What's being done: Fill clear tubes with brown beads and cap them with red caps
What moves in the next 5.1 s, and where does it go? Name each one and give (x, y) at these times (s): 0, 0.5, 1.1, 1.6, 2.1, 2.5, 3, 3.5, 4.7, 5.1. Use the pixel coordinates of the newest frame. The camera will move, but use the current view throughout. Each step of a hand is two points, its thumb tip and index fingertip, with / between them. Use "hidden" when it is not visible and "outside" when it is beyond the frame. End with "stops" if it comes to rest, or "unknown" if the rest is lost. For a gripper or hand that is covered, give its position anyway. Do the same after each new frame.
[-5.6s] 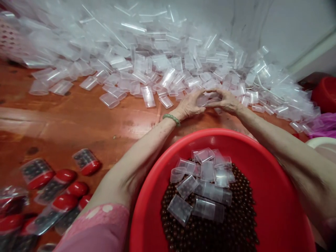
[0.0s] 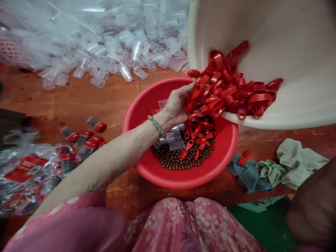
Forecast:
white plastic basin: hidden hidden (307, 100) (317, 107) stops
bunch of red caps: (202, 109) (204, 134) (202, 132) (204, 129) (207, 126) (201, 122) stops
clear tube with brown beads: hidden hidden hidden hidden (239, 139) (261, 131) (223, 130) (201, 131) (209, 129) (204, 125)
red cap: hidden hidden hidden hidden hidden hidden hidden (224, 139) (217, 126) (212, 122)
left hand: (195, 84)/(207, 86) (211, 128)/(213, 129) (180, 152)/(185, 139) (195, 152)/(202, 132) (205, 136)/(208, 119) (221, 132)/(217, 128) (235, 135)/(235, 119) (220, 137)/(211, 133) (220, 137)/(209, 128) (214, 133)/(204, 124)

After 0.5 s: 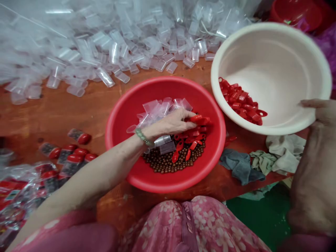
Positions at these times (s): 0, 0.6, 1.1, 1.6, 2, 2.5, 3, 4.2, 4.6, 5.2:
white plastic basin: hidden (288, 89) (298, 94) stops
bunch of red caps: (193, 133) (192, 132) (194, 128) (197, 125) (190, 120) stops
clear tube with brown beads: hidden hidden hidden (230, 133) (246, 125) (208, 128) (186, 132) (193, 129) (189, 125) (187, 125)
red cap: hidden hidden hidden hidden hidden hidden (210, 137) (203, 124) (198, 121) (194, 121)
left hand: (199, 126)/(202, 127) (171, 154)/(175, 140) (187, 152)/(192, 131) (194, 135)/(196, 117) (207, 130)/(204, 126) (220, 132)/(219, 115) (205, 136)/(197, 132) (206, 136)/(195, 127) (201, 132)/(190, 123) (199, 131)/(187, 121)

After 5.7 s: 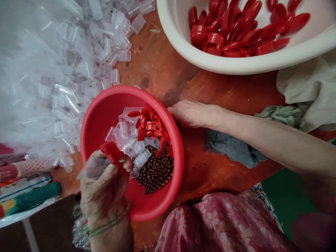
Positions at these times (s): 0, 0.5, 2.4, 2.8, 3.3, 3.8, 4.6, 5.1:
clear tube with brown beads: (93, 169) (91, 166) (92, 175) (105, 177) (95, 208) (87, 207) (68, 221) (67, 223)
handful of brown beads: hidden hidden hidden (168, 149) (25, 218) outside hidden hidden
left hand: (120, 163)/(111, 153) (116, 162)/(109, 152) (118, 168)/(114, 160) (123, 178)/(126, 168) (100, 240)/(118, 211) (80, 245)/(100, 206) outside/(84, 229) outside/(80, 216)
right hand: (176, 118)/(173, 120) (171, 110)/(172, 115) (177, 160)/(185, 166) (150, 145)/(168, 140) unknown

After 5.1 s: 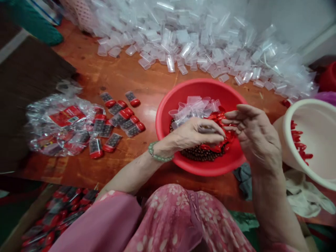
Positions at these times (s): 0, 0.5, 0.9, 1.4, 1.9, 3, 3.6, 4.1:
clear tube with brown beads: (208, 130) (191, 136) (182, 137) (181, 132) (179, 131) (183, 136) (179, 133) (179, 130)
red cap: hidden hidden (206, 124) (197, 135) (196, 134) (185, 124) stops
left hand: (229, 140)/(224, 136) (204, 141)/(203, 136) (195, 147)/(200, 135) (197, 140)/(199, 131) (195, 141)/(198, 137) (196, 145)/(199, 144) (197, 143)/(197, 144) (194, 135)/(191, 147)
right hand: (250, 118)/(233, 108) (209, 146)/(204, 144) (211, 129)/(213, 126) (208, 128)/(207, 114) (203, 139)/(197, 128) (199, 130)/(197, 119) (197, 133)/(192, 123) (186, 146)/(190, 116)

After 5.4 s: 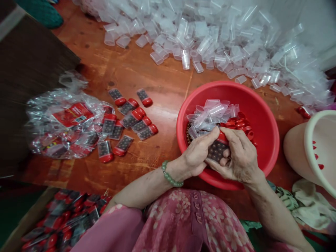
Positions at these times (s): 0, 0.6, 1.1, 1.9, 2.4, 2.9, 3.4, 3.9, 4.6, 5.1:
clear tube with brown beads: (217, 150) (218, 151) (213, 162) (162, 156) (136, 154) stops
red cap: (223, 137) (222, 138) (214, 151) (164, 147) (140, 144) stops
clear tube with brown beads: hidden hidden hidden (207, 135) (215, 129) (197, 133) (196, 143) (205, 144) (202, 139) (213, 137)
left hand: (219, 125)/(226, 154) (221, 119)/(232, 152) (217, 137)/(227, 156) (168, 134)/(168, 121) (206, 129)/(211, 119) (184, 115)/(191, 108) (187, 118)/(192, 111) (194, 124)/(194, 113) (191, 128)/(197, 117) (211, 143)/(215, 127)
right hand: (206, 155)/(217, 128) (209, 156)/(220, 126) (208, 164)/(214, 139) (212, 139)/(207, 132) (212, 130)/(212, 124) (204, 132)/(193, 133) (201, 143)/(200, 145) (207, 145)/(206, 149) (197, 145)/(196, 141) (206, 141)/(201, 134)

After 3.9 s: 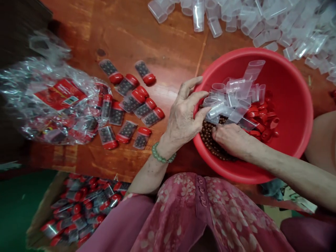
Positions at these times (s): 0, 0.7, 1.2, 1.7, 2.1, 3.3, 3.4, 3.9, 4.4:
clear tube with brown beads: (216, 132) (220, 129) (238, 128) (243, 127) (234, 129) (226, 121) (235, 122) (246, 139) (249, 145)
red cap: hidden hidden hidden hidden hidden (251, 135) (251, 135) (254, 137) (274, 146)
left hand: (211, 109)/(212, 95) (213, 117)/(220, 101) (234, 136)/(240, 115) (233, 136)/(246, 117) (230, 134)/(244, 122) (238, 127)/(236, 119) (246, 131)/(244, 122) (262, 149)/(255, 141) (270, 155)/(256, 149)
right hand: (219, 133)/(217, 137) (213, 136)/(212, 131) (228, 133)/(222, 124) (245, 136)/(238, 128) (241, 131)/(238, 126) (258, 142)/(250, 137) (258, 140)/(252, 140) (256, 139)/(252, 140) (281, 129)/(277, 123)

